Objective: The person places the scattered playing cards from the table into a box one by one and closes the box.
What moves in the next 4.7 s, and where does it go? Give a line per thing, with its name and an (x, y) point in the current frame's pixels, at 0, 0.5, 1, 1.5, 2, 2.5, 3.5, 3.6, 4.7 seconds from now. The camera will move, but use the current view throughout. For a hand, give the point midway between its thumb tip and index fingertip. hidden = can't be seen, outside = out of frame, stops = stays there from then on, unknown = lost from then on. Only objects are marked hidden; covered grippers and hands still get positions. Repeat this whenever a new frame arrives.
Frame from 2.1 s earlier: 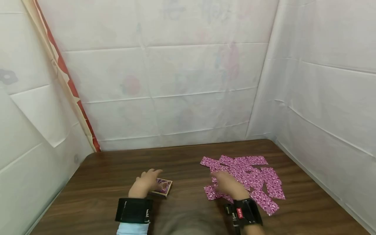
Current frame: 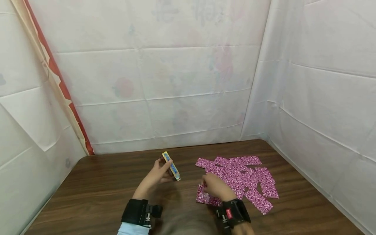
purple and gold card box: (171, 166) (172, 167) (172, 161) (171, 158) (171, 157) (176, 156) (184, 178) (184, 180) (180, 173)
pink patterned playing card: (207, 196) (204, 181) (203, 159) (198, 157) (195, 160) (195, 161) (194, 164) (193, 166) hidden
left hand: (161, 161) (161, 159) (161, 155) (162, 155) (161, 154) (165, 154) (178, 167) (179, 169) (173, 164)
right hand: (198, 191) (199, 172) (207, 161) (201, 161) (196, 164) (195, 166) (195, 166) (195, 167) (223, 179)

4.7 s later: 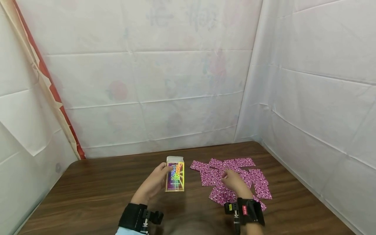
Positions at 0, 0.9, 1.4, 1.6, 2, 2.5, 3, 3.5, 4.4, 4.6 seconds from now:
purple and gold card box: (175, 176) (170, 168) (172, 171) (172, 172) (174, 174) (176, 176) (177, 178) (179, 181) stops
pink patterned playing card: (222, 194) (222, 194) (221, 194) (219, 195) (219, 196) (217, 177) (199, 167) (195, 158) (195, 161) (195, 162)
left hand: (167, 167) (160, 156) (163, 158) (165, 160) (168, 163) (171, 167) (173, 166) (176, 168) stops
right hand: (217, 181) (218, 185) (217, 187) (216, 188) (217, 185) (212, 166) (202, 158) stops

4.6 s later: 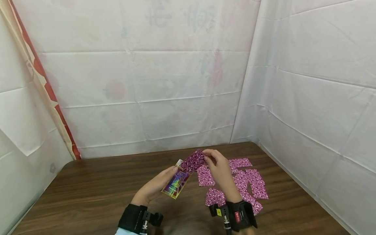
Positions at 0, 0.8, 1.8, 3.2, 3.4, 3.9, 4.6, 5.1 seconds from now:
pink patterned playing card: (219, 197) (219, 197) (219, 197) (217, 185) (216, 182) (210, 175) (198, 166) (197, 166)
right hand: (198, 156) (187, 167) (212, 198) (214, 180) (214, 175) (211, 167) (204, 163) (204, 162)

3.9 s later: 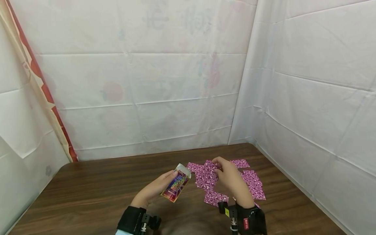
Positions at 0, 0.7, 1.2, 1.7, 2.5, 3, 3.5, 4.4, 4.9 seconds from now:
pink patterned playing card: (207, 176) (196, 167) (195, 166) (194, 168) (189, 172) (186, 176) hidden hidden hidden
right hand: (208, 168) (202, 164) (202, 162) (201, 163) (191, 169) (186, 175) (185, 177) (208, 197) (208, 200)

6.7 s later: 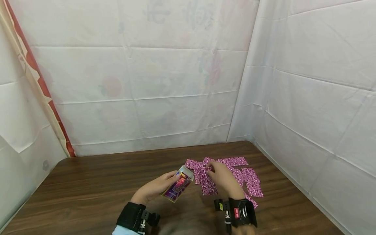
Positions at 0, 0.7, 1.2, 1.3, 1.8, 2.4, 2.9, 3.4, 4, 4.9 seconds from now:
pink patterned playing card: (208, 181) (198, 166) (195, 164) (195, 164) (195, 164) (195, 166) (194, 165) (191, 168) (189, 171) hidden
right hand: (201, 172) (201, 159) (201, 160) (200, 160) (200, 158) (200, 157) (199, 158) (194, 162) (190, 167) (208, 179)

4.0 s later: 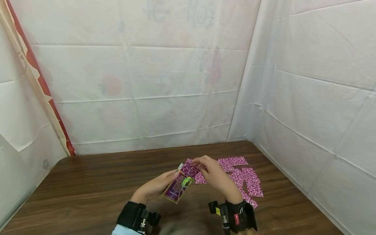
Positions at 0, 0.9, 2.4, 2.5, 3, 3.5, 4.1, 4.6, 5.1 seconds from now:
pink patterned playing card: (247, 199) (247, 199) (237, 195) (236, 195) (230, 192) (224, 190) (207, 180) (199, 166) (197, 166)
right hand: (190, 167) (208, 179) (234, 201) (233, 200) (228, 192) (221, 184) (208, 171) (202, 160) (202, 160)

